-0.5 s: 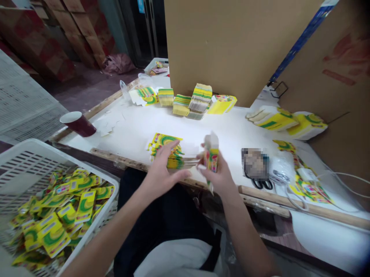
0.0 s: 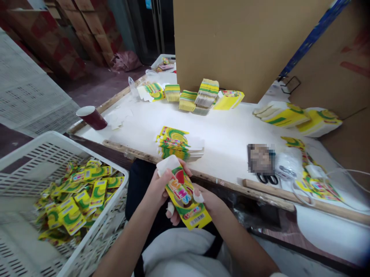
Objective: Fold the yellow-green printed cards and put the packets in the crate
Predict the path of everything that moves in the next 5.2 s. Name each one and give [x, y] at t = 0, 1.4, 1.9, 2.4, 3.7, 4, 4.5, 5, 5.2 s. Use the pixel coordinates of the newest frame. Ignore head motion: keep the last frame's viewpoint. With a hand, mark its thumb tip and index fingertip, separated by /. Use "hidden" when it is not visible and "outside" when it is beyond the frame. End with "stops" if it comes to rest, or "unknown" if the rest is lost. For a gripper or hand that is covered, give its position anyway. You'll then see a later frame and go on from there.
yellow-green printed card packet: [184, 195] [180, 186] [185, 193] [180, 184] [174, 182] [176, 182] [179, 183] [177, 178] [178, 178]
left hand: [172, 171]/[185, 166] [189, 192]/[175, 168] [187, 202]/[184, 186] [177, 193]/[176, 177] [175, 189]/[174, 172] [177, 191]/[175, 172] [179, 191]/[175, 175] [174, 184]/[166, 177] [174, 184]/[166, 176]
right hand: [191, 192]/[172, 198] [194, 178]/[183, 171] [180, 187]/[173, 171] [184, 183]/[183, 159] [178, 186]/[174, 167] [177, 183]/[178, 162] [181, 173]/[182, 168] [185, 167]/[188, 163] [185, 169]/[187, 160]

